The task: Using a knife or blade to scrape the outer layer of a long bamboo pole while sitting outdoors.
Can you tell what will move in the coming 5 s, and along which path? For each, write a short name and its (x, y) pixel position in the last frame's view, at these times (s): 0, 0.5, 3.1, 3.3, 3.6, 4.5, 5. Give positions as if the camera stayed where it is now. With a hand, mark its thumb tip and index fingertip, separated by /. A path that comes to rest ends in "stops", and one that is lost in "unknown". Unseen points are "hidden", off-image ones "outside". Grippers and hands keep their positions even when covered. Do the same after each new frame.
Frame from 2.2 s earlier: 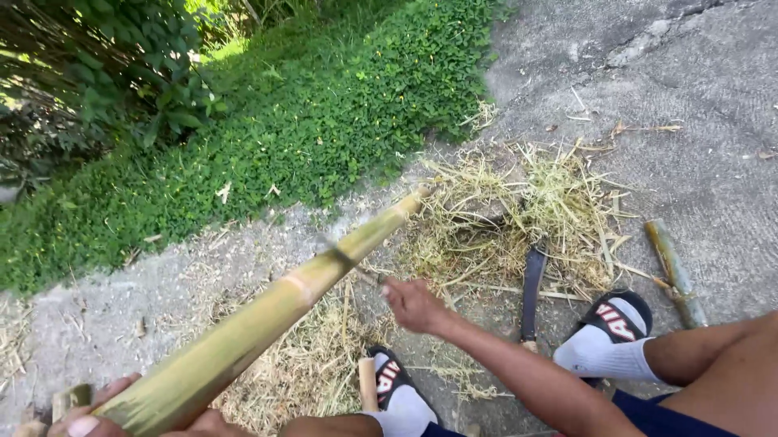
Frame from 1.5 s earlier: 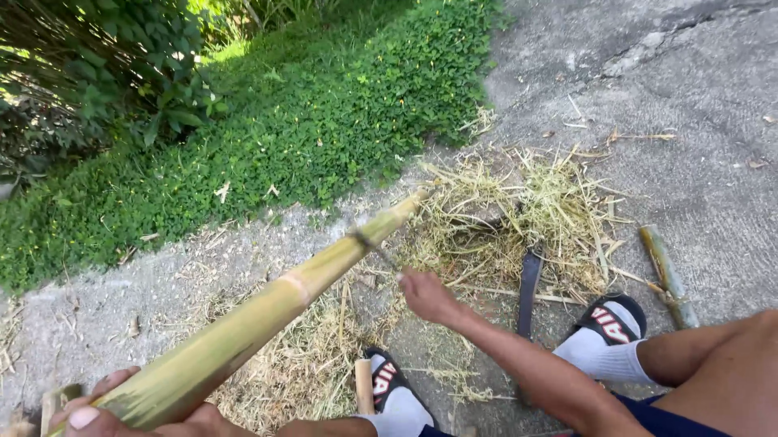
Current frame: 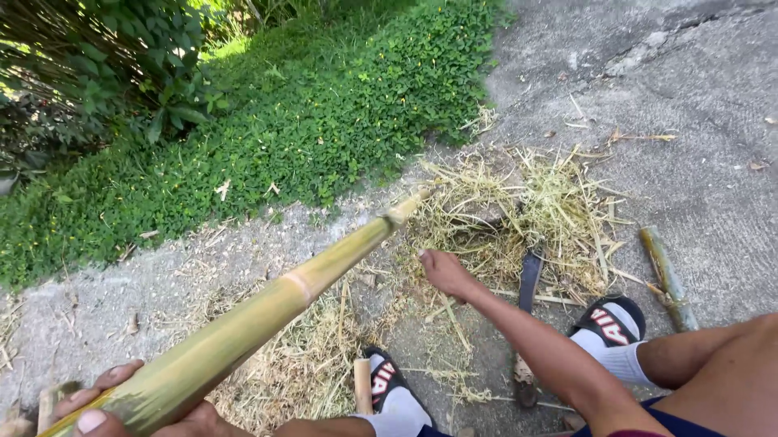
long bamboo pole: (255, 317) (267, 319) (252, 328) (254, 331) (246, 329) (213, 333) (261, 257)
pointed steel knife with wooden handle: (408, 239) (419, 241) (411, 250) (435, 246) (445, 239) (511, 290) (561, 271)
left hand: (83, 404)/(82, 407) (98, 410)/(102, 402) (61, 433)/(76, 417) (75, 417)/(81, 397) (80, 435)/(66, 427) (203, 344)/(151, 340) (303, 229)/(268, 222)
right hand: (418, 254)/(423, 273) (425, 254)/(428, 273) (433, 270)/(435, 285) (446, 262)/(446, 276) (457, 263)/(455, 274) (513, 297)/(508, 306) (567, 289)/(569, 278)

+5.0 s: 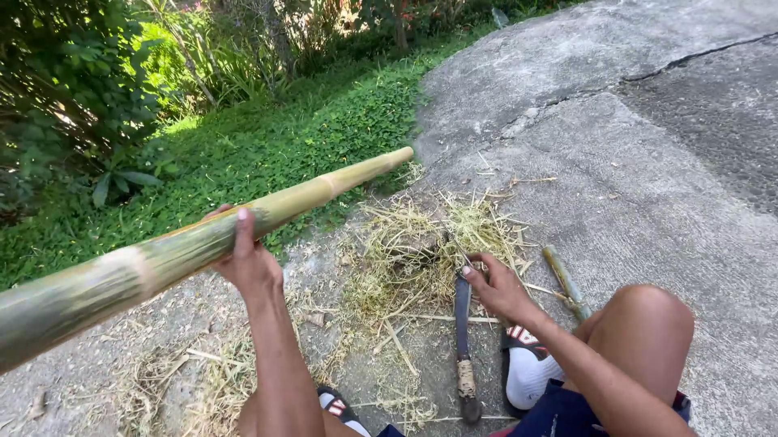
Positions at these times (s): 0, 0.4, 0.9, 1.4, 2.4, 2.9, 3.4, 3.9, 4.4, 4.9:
long bamboo pole: (207, 240) (240, 218) (263, 223) (298, 245) (303, 218) (344, 274) (387, 295) (387, 266) (383, 256) (379, 257)
pointed steel knife with wooden handle: (463, 256) (455, 233) (460, 241) (396, 208) (381, 174) (395, 240) (396, 295) (399, 293) (382, 309) (387, 301)
left hand: (245, 215)/(214, 213) (206, 217)/(152, 225) (198, 242)/(133, 247) (197, 355)/(114, 332) (226, 325)/(169, 317) (269, 433)/(276, 408) outside (412, 346)/(403, 336) (405, 345)/(399, 336) (400, 343)/(395, 335)
right hand: (468, 267)/(472, 263) (460, 255)/(466, 240) (459, 259)/(463, 250) (394, 246)/(394, 245) (390, 212)/(389, 205) (425, 256)/(429, 260) (427, 305)/(433, 299) (426, 304)/(434, 294) (412, 307)/(428, 303) (414, 306)/(428, 300)

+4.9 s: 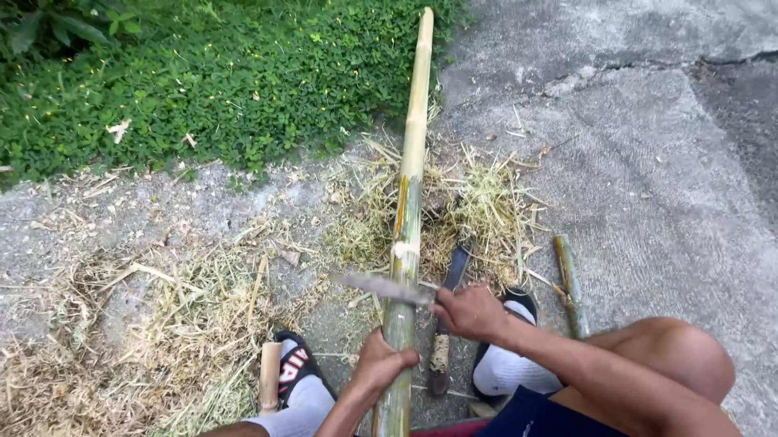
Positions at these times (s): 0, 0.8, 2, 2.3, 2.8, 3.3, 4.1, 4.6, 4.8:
pointed steel knife with wooden handle: (401, 293) (405, 291) (413, 289) (421, 257) (433, 242) (394, 300) (410, 295) (403, 289) (404, 291)
right hand: (433, 308)/(449, 301) (437, 307)/(452, 301) (439, 304)/(453, 300) (445, 290)/(459, 288) (449, 274)/(462, 278) (429, 302)/(445, 297) (435, 298)/(453, 295) (435, 293)/(450, 290) (430, 302)/(447, 300)

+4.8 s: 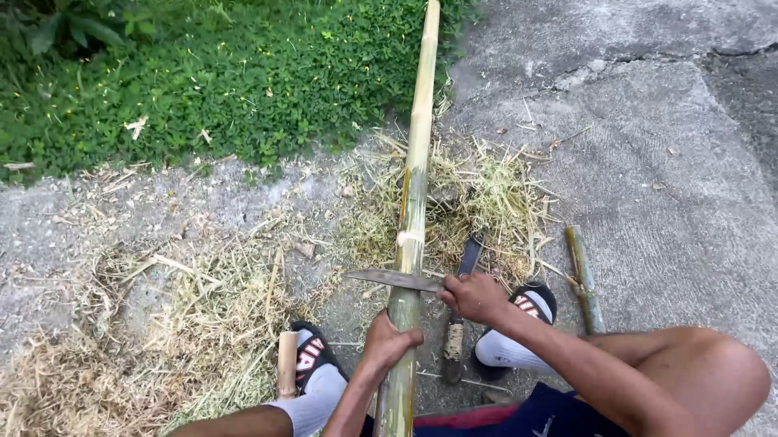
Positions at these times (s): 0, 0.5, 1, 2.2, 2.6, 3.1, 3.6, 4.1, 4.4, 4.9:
pointed steel knife with wooden handle: (411, 282) (425, 238) (434, 239) (424, 262) (433, 260) (414, 286) (442, 220) (436, 225) (417, 295) (415, 297)
left hand: (418, 342)/(411, 325) (418, 341)/(406, 321) (419, 344)/(407, 324) (419, 343)/(399, 323) (421, 344)/(398, 326) (421, 340)/(404, 317) (421, 344)/(405, 321) (419, 338)/(397, 312) (419, 332)/(413, 321) (419, 336)/(408, 322)
right hand: (437, 292)/(454, 290) (443, 272)/(457, 272) (451, 268)/(465, 270) (449, 272)/(465, 269) (455, 270)/(469, 268) (449, 284)/(459, 278) (460, 235)/(469, 241) (459, 245)/(469, 255) (444, 307)/(455, 293) (456, 297)/(459, 297)

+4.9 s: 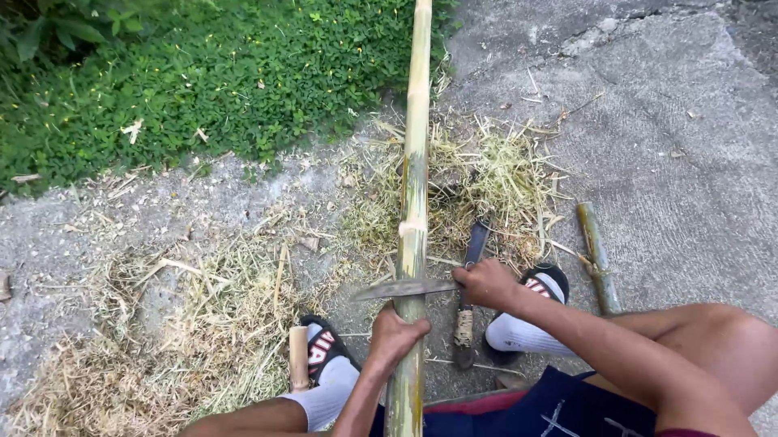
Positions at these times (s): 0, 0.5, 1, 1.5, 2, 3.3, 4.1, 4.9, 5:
pointed steel knife with wooden handle: (421, 286) (437, 232) (428, 280) (427, 245) (415, 289) (415, 279) stops
right hand: (462, 284)/(466, 284) (470, 262)/(473, 264) (469, 279)/(465, 274) (470, 256)/(470, 257) (458, 282)/(462, 287) (455, 271)/(453, 271) (461, 273)/(462, 271) (457, 286)/(457, 278) (458, 273)/(458, 271)

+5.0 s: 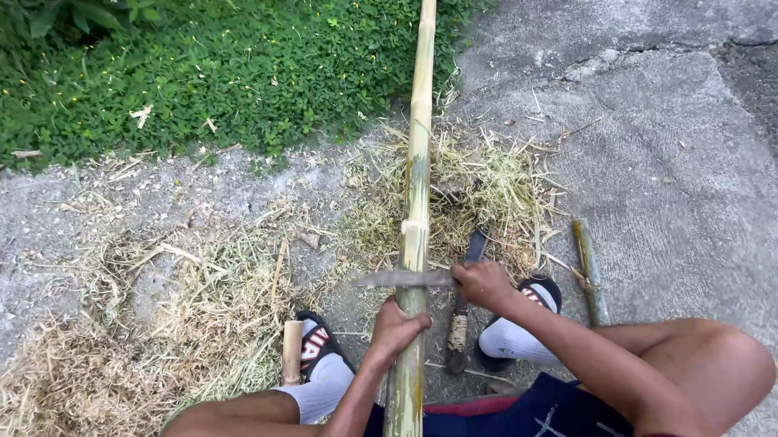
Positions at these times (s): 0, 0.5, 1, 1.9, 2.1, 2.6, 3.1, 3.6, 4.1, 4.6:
long bamboo pole: (415, 227) (413, 236) (410, 230) (389, 264) (404, 257) (419, 248) (413, 233) (415, 226) stops
pointed steel knife with wooden handle: (421, 279) (443, 238) (442, 235) (446, 250) (445, 261) (443, 275) (436, 269) (440, 261) (440, 282) (437, 276)
left hand: (427, 323)/(420, 310) (426, 326)/(415, 311) (424, 322)/(419, 309) (394, 400)/(385, 382) (424, 363)/(401, 350) (438, 336)/(422, 328) (433, 348)/(411, 324) (438, 336)/(405, 311) (396, 292)/(397, 254) (398, 268)/(389, 266)
right hand: (461, 273)/(460, 271) (471, 263)/(474, 266) (476, 266)/(480, 262) (468, 289)/(478, 289) (468, 298)/(477, 296) (473, 295)/(475, 280) (467, 289)/(461, 270) (468, 291)/(464, 269) (452, 297)/(469, 292) (444, 285)/(465, 281)

